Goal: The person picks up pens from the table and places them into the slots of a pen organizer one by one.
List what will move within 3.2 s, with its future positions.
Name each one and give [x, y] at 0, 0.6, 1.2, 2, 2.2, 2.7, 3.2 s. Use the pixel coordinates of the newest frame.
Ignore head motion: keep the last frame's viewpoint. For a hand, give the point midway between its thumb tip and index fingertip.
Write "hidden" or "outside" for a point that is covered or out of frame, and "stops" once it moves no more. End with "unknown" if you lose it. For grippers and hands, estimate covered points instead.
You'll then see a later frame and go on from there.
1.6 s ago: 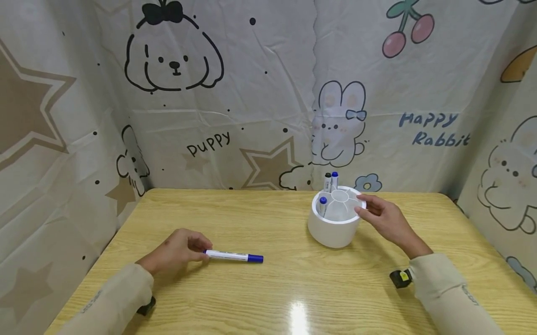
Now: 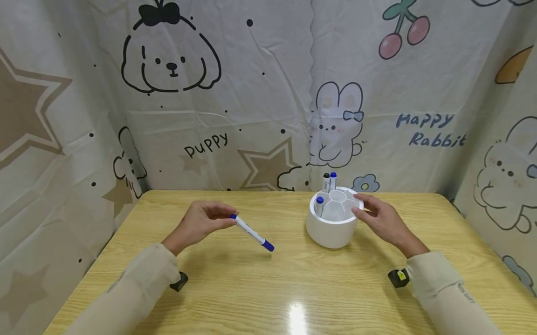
white marker with blue cap: [253, 233] [261, 222] [279, 212] [296, 202] [300, 200] [310, 199] [317, 203]
left hand: [237, 216] [244, 207] [260, 196] [278, 188] [282, 186] [294, 185] [307, 190]

